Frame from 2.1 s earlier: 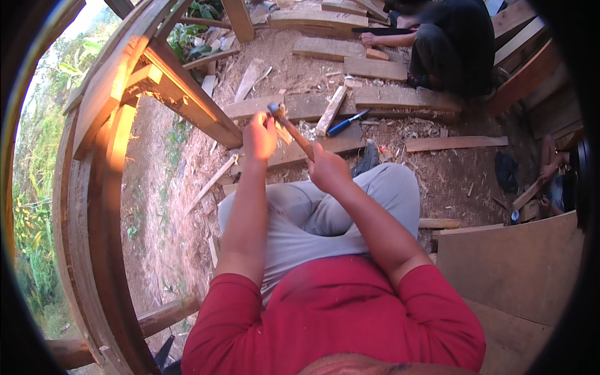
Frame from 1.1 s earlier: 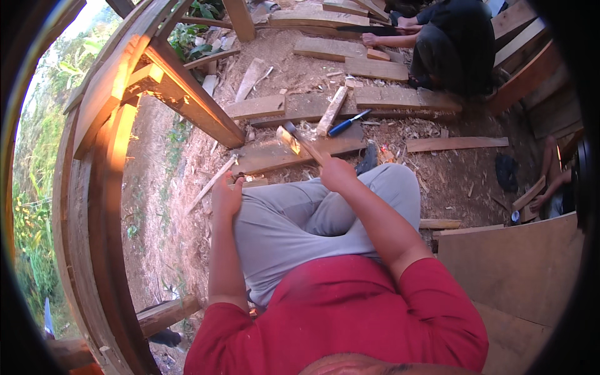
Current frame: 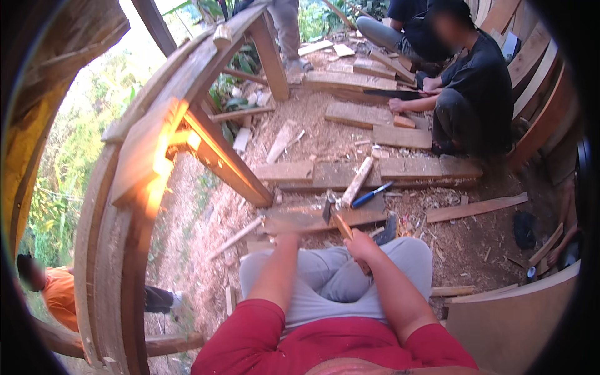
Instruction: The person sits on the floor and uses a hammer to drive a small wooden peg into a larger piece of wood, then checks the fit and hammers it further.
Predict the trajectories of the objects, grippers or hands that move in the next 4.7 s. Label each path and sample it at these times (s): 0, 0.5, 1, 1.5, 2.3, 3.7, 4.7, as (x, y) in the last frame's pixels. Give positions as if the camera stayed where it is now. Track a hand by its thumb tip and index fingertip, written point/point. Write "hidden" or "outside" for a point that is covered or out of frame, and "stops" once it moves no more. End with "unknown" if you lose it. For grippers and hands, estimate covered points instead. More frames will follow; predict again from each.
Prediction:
hammer with wooden handle: (341, 225) (342, 226) (337, 226) (340, 226) (356, 264) stops
pale tapered wooden peg: hidden hidden hidden (291, 241) (297, 248) (337, 256) (326, 243)
left hand: (298, 243)/(295, 239) (289, 246)/(287, 242) (280, 247)/(281, 243) (272, 239)/(273, 229) (263, 242)/(255, 225) (296, 240)/(287, 234) (288, 237)/(285, 233)
right hand: (346, 239)/(352, 238) (344, 242)/(350, 241) (338, 241)/(345, 239) (338, 241)/(346, 238) (338, 228)/(328, 224) (344, 223)/(344, 218) (342, 226)/(336, 217)

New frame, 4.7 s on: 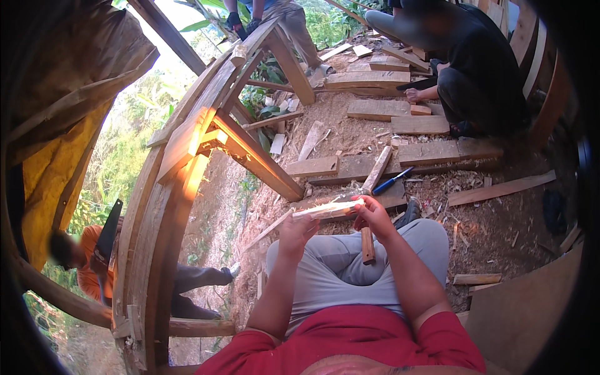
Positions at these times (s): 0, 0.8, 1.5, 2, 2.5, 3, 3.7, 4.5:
pale tapered wooden peg: (328, 210) (349, 203) (354, 209) (354, 210) (353, 210) (353, 210) (354, 211) (348, 216)
left hand: (307, 216)/(306, 214) (321, 220)/(322, 217) (339, 235)/(339, 232) (341, 236)/(337, 226) (340, 235)/(338, 227) (338, 233)/(336, 226) (339, 234)/(335, 226) (331, 239)/(328, 231)
right hand: (356, 205)/(353, 199) (365, 200)/(362, 198) (357, 208)/(351, 207) (357, 209)/(351, 209) (356, 209)/(350, 209) (355, 208)/(350, 210) (356, 209)/(350, 210) (349, 215)/(345, 217)

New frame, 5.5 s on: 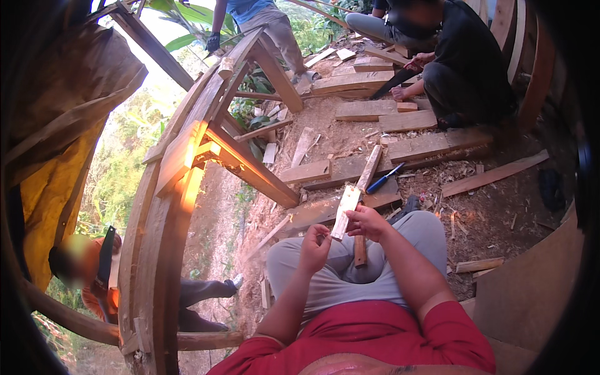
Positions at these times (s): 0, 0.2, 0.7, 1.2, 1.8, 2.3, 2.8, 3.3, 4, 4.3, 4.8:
pale tapered wooden peg: (345, 213) (346, 209) (345, 205) (346, 203) (334, 209) (336, 212) (334, 212) (345, 208) (343, 213) (343, 215) (331, 223)
left hand: (330, 235)/(327, 230) (326, 234)/(322, 226) (333, 232)/(334, 227) (337, 233)/(334, 225) (322, 217)/(322, 216) (324, 216)/(322, 217) (317, 209)/(319, 210) (327, 210)/(328, 211) (335, 218)/(333, 217) (334, 220)/(333, 218) (319, 224)/(317, 223)
right hand: (347, 211)/(343, 212) (346, 209)/(342, 208) (345, 211)/(345, 201) (347, 209)/(345, 199) (339, 223)/(337, 207) (339, 217)/(332, 209) (330, 216)/(335, 214) (342, 214)/(347, 211) (340, 218)/(347, 215) (339, 220)/(346, 217) (328, 227)/(332, 224)

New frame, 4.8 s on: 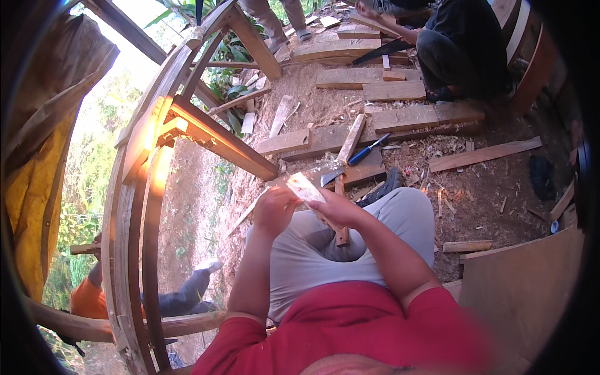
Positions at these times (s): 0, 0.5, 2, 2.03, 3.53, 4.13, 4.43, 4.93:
pale tapered wooden peg: (312, 199) (346, 209) (299, 196) (299, 196) (317, 211) (317, 208) (317, 207) (273, 187)
left hand: (298, 201)/(296, 200) (230, 191)/(229, 189) (291, 200)/(290, 191) (292, 200)/(290, 192) (313, 212)/(314, 201) (313, 213)/(316, 201) (312, 210)/(315, 200) (264, 191)/(270, 182)
right hand: (309, 204)/(313, 200) (340, 210)/(341, 207) (326, 213)/(326, 198) (325, 213)/(325, 198) (322, 224)/(324, 220) (326, 221)/(329, 216) (327, 225)/(329, 219) (318, 231)/(317, 223)

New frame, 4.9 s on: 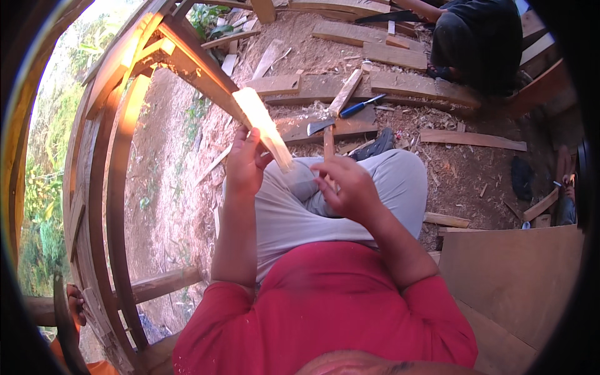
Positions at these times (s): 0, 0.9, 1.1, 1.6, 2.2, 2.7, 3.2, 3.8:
pale tapered wooden peg: (262, 128) (300, 153) (275, 143) (250, 149) (309, 160) (307, 164) (302, 165) (272, 152)
left hand: (252, 131)/(259, 123) (294, 151)/(300, 142) (267, 139)/(281, 138) (240, 147)/(253, 143) (299, 161)/(308, 149) (301, 168)/(303, 152) (300, 160)/(301, 152) (268, 154)/(268, 144)
right hand: (317, 181)/(316, 172) (307, 173)/(311, 171) (300, 193)/(302, 191) (355, 143)/(355, 130) (318, 167)/(316, 162) (321, 169)/(318, 168) (316, 183)/(318, 178) (354, 154)/(358, 135)

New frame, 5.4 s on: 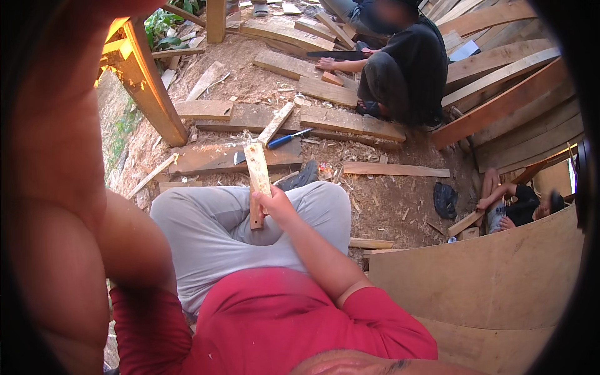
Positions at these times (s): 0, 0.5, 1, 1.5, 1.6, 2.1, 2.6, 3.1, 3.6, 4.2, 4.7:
pale tapered wooden peg: (259, 176) (258, 175) (254, 172) (221, 157) (209, 148) (223, 151) stops
right hand: (254, 193)/(256, 193) (253, 194)/(255, 194) (248, 191)/(249, 191) (221, 185)/(224, 175) (212, 179)/(215, 168) (220, 174)/(226, 170) (218, 179)/(223, 174) stops

